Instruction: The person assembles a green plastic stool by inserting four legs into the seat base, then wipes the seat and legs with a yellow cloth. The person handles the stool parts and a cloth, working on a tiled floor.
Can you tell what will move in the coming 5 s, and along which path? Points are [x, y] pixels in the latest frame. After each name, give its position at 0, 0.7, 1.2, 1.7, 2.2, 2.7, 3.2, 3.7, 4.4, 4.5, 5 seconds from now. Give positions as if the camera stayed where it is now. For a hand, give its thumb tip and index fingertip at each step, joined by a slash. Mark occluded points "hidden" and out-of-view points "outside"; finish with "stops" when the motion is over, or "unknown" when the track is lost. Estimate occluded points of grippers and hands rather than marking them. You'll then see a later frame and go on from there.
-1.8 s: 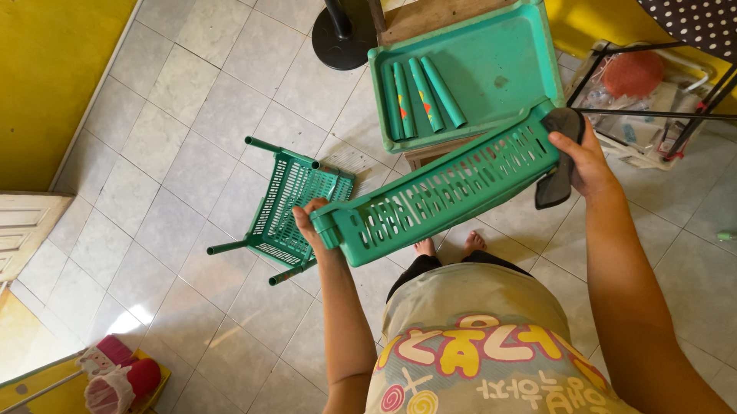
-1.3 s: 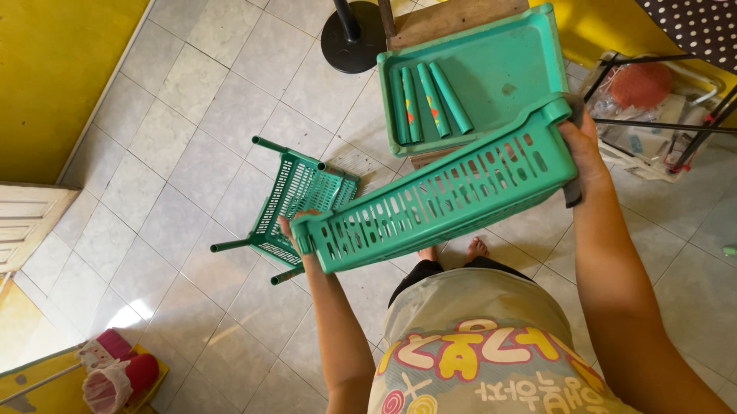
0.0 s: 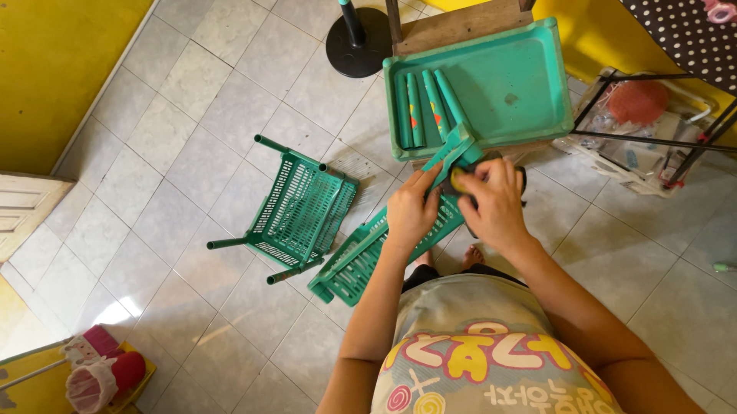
green slotted plastic basket: [397, 230] [428, 220] [421, 225] [424, 221] [411, 190] [433, 188] [459, 201] [420, 205] [428, 187] stops
grey and yellow cloth: [484, 182] [492, 167] [474, 188] [484, 183] [510, 183] [517, 175] [508, 179] [503, 175] [531, 160] [532, 138] [518, 117]
left hand: [439, 187]/[439, 163] [445, 191]/[434, 188] [438, 185]/[426, 183] [432, 178]/[421, 176] [467, 208]/[450, 195] [442, 199]/[430, 189] [397, 204]/[397, 212] [383, 207]/[384, 213] [430, 190]/[421, 191] [438, 182]/[427, 182] [487, 151]/[467, 156]
right hand: [462, 199]/[459, 178] [483, 153]/[492, 130] [457, 207]/[457, 186] [463, 212]/[463, 197] [516, 187]/[505, 169] [523, 168]/[515, 141] [477, 206]/[465, 182] [526, 151]/[526, 134] [558, 113]/[551, 107] [565, 96]/[559, 88] [554, 75]/[549, 66]

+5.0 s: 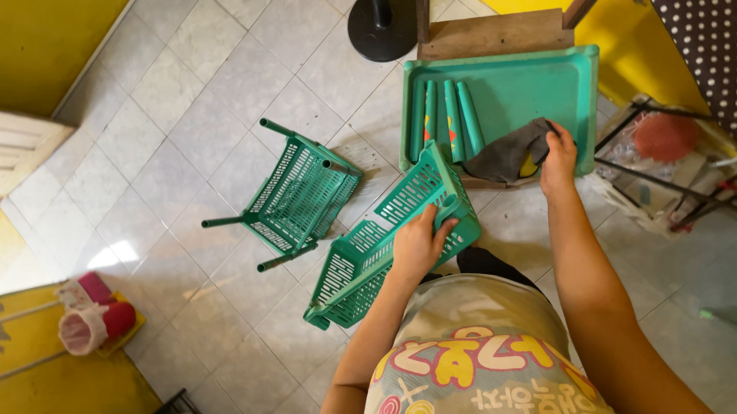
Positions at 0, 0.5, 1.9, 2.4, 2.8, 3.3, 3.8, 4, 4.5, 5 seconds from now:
green slotted plastic basket: [389, 241] [401, 231] [305, 221] [286, 205] [286, 187] [272, 202] [248, 203] [242, 199] [268, 183] [258, 171]
grey and yellow cloth: [510, 155] [528, 129] stops
left hand: [456, 221]/[436, 219] [491, 228]/[472, 223] [282, 277]/[276, 294] [292, 244]/[274, 264] [289, 229]/[272, 237] [254, 246]/[248, 240] [204, 238]/[196, 228] [199, 232]/[187, 220] [239, 257]/[220, 269] [266, 260]/[252, 253]
right hand: [551, 132]/[548, 122] [477, 184]/[482, 190] [381, 182]/[384, 178] [354, 171]/[359, 167] [348, 150]/[355, 139] [316, 161]/[321, 147] [270, 149]/[272, 150] [265, 146]/[270, 145] [307, 141]/[309, 143] [298, 155]/[307, 136]

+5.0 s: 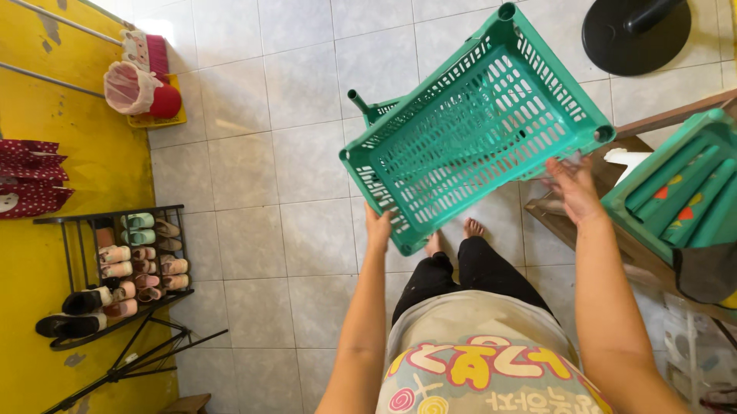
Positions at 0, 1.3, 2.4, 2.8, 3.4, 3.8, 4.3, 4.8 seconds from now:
green slotted plastic basket: [472, 132] [434, 126] [422, 144] [427, 147] [429, 147] [432, 142] [434, 150] [437, 146]
green plastic rack with posts: [420, 132] [420, 132] [420, 132] [420, 132] [420, 132] [430, 185] [439, 168] [440, 166]
left hand: [391, 214]/[379, 196] [344, 184]/[347, 165] [498, 174]/[501, 151] [443, 174]/[439, 164] [368, 203]/[358, 199] [375, 201]/[360, 198] [414, 196]/[404, 188] [418, 198]/[409, 193]
right hand: [550, 164]/[563, 144] [525, 141]/[533, 136] [501, 157]/[510, 148] [498, 157]/[518, 147] [512, 154]/[530, 138] [525, 143]/[530, 132] [425, 191]/[423, 186] [413, 204]/[414, 187]

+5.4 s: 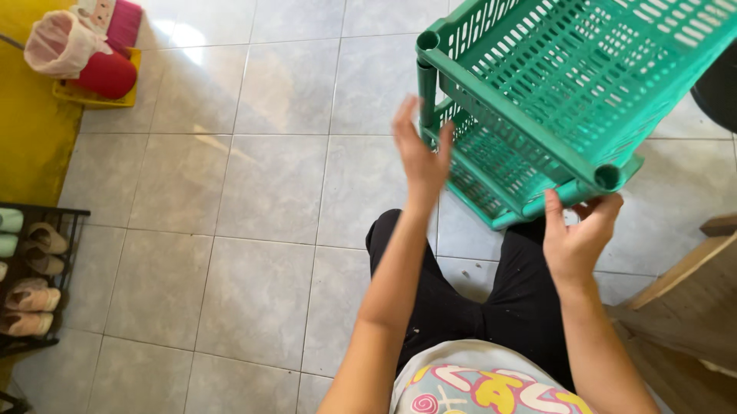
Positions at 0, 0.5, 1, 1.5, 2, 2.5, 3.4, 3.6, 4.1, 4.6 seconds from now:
green slotted plastic basket: [582, 69] [643, 65] [648, 79] [657, 65] [671, 76] [639, 89] [557, 89] [579, 89] [655, 34] [581, 50]
green plastic rack with posts: [501, 173] [555, 154] [549, 138] [549, 135] [540, 147] [520, 156] [510, 188] [518, 186] [477, 138] [511, 176]
left hand: [448, 123]/[413, 100] [526, 169]/[508, 138] [536, 190]/[523, 159] [529, 206]/[529, 169] [486, 136]/[470, 111] [432, 25]/[399, 11] [388, 95]/[393, 95] [388, 92]/[392, 89] [592, 220]/[575, 183] [491, 192]/[477, 181]
right hand: [549, 196]/[588, 189] [616, 171]/[659, 150] [545, 177]/[551, 158] [532, 190]/[579, 175] [528, 191]/[553, 181] [556, 234]/[556, 222] [672, 207]/[695, 195] [667, 205]/[696, 190] [521, 224]/[543, 206] [592, 147]/[612, 123]

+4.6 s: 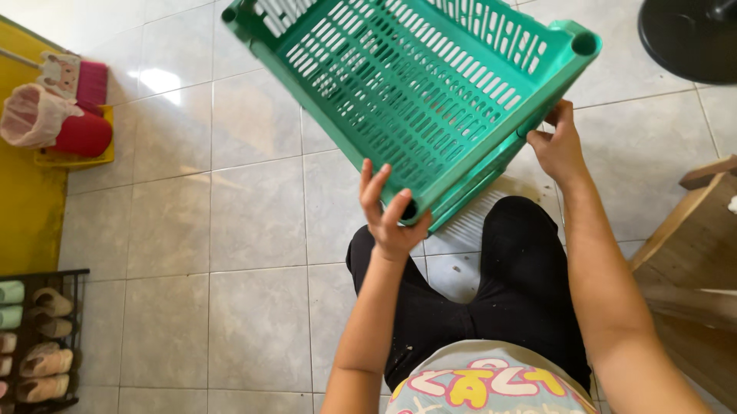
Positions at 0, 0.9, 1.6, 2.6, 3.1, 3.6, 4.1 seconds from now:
green slotted plastic basket: [409, 80] [425, 111] [406, 120] outside stops
green plastic rack with posts: [443, 178] [425, 188] [414, 196] [492, 2] stops
left hand: [426, 198]/[404, 193] [339, 232]/[317, 218] [359, 236]/[341, 232] [544, 270]/[542, 186] outside outside outside
right hand: [531, 129]/[545, 102] [543, 162]/[563, 142] [523, 178]/[542, 172] [555, 263]/[564, 192] outside outside outside

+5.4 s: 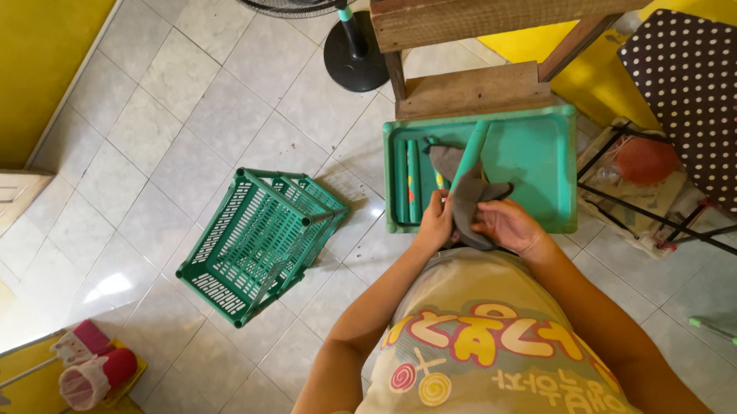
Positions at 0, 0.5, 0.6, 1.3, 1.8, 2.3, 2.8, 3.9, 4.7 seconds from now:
grey and yellow cloth: [466, 193] [488, 195] [488, 203] [482, 211] [504, 191] [482, 211] [472, 233] [494, 232] [516, 216]
green plastic tube leg: [468, 161] [506, 187] [519, 200] [475, 256] [501, 263] [504, 234] [462, 216] [440, 211] [428, 206]
left hand: [451, 196]/[450, 194] [469, 245]/[463, 216] [470, 246]/[467, 222] [457, 258]/[453, 234] [467, 249]/[466, 234] [454, 206]/[445, 216] [463, 179]/[455, 175] [404, 165]/[424, 167] [386, 170]/[405, 172]
right hand: [491, 201]/[476, 199] [480, 197]/[476, 188] [491, 194]/[483, 186] [492, 183]/[485, 181] [547, 168]/[527, 160] [507, 185]/[487, 187] [459, 216]/[452, 204] [508, 211]/[490, 212] [512, 215]/[505, 207]

